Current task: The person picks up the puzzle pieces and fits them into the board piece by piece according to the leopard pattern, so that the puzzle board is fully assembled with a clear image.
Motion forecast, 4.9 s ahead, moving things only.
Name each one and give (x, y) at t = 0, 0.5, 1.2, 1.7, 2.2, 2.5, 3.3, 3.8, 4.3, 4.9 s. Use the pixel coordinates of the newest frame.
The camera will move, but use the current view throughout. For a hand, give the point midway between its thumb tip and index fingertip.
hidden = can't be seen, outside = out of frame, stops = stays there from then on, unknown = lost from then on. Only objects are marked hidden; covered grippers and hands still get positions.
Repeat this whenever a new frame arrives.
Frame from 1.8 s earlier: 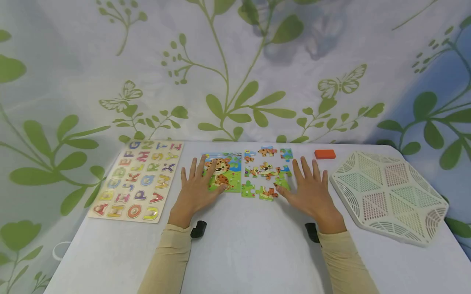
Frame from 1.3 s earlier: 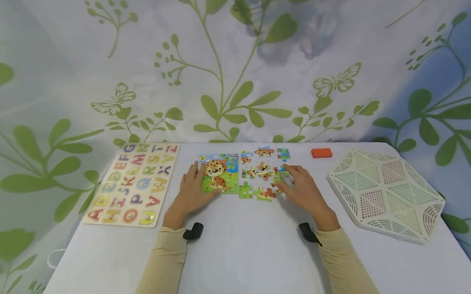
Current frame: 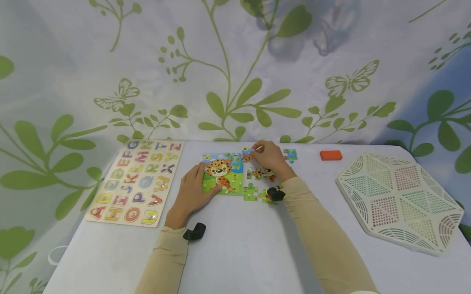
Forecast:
sky corner puzzle piece with yellow logo: (247, 154) (212, 159) stops
leopard forehead puzzle piece: (270, 152) (270, 152) (270, 152) (270, 152) (270, 152) (270, 151) (223, 161) stops
right hand: (253, 152) (224, 158) (215, 158) (231, 152) (276, 148) (277, 151) (235, 157) (227, 158) (227, 159) (245, 153)

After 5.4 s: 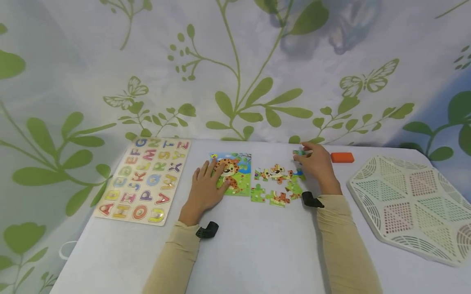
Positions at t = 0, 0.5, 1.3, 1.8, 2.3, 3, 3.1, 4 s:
blue and green corner puzzle piece: (300, 154) (300, 155) (263, 154) (246, 159) (243, 159) (240, 158) (240, 158) (244, 159)
right hand: (301, 150) (306, 155) (270, 152) (251, 158) (247, 158) (245, 161) (244, 161) (268, 174)

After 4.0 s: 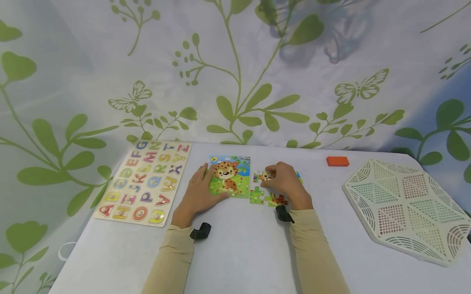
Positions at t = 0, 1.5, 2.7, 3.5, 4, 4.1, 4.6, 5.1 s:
leopard cheek edge puzzle piece: (261, 176) (231, 175) (217, 173) stops
right hand: (267, 176) (240, 173) (221, 174) (221, 173) (221, 175) (221, 175) (224, 174) (278, 167)

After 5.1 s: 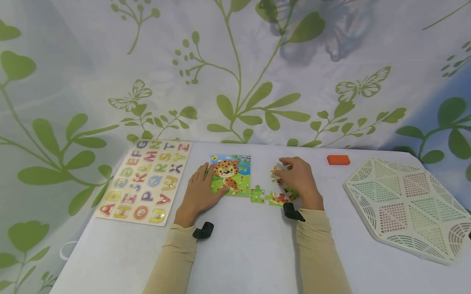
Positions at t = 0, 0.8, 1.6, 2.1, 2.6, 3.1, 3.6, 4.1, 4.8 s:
leopard face puzzle piece: (277, 172) (272, 171) (229, 171) stops
right hand: (279, 166) (277, 168) (236, 168) (232, 168) (233, 168) (233, 169) (269, 165) (300, 173) (301, 174)

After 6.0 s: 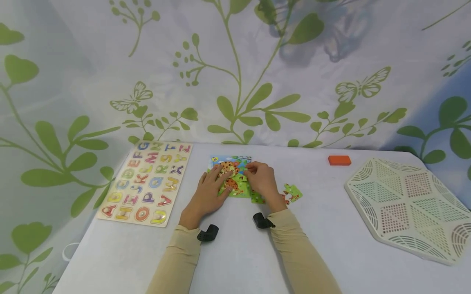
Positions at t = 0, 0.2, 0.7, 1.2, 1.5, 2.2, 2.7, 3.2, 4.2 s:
green grass corner puzzle piece: (256, 197) (256, 197) (256, 197) (256, 197) (256, 197) (257, 195) (243, 188) (224, 181) (213, 187)
left hand: (235, 180) (235, 181) (235, 181) (234, 179) (232, 179) (225, 180) stops
right hand: (247, 170) (247, 170) (247, 172) (251, 173) (261, 177) (260, 196) (247, 181) (230, 172) (217, 178)

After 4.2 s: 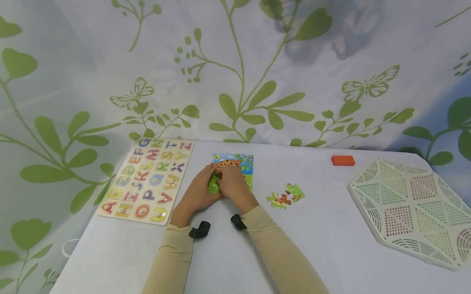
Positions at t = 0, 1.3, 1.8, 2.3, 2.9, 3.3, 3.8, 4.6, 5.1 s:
leopard paws puzzle piece: (279, 200) (276, 203) (254, 185) (233, 186) (230, 185) (227, 187) (232, 187) stops
leopard tail and grass puzzle piece: (295, 193) (295, 193) (295, 193) (295, 193) (295, 193) (295, 193) (295, 193) (296, 194) (277, 187)
right hand: (218, 177) (284, 205) (260, 182) (239, 181) (234, 181) (232, 184) (273, 178) (299, 194) (282, 183)

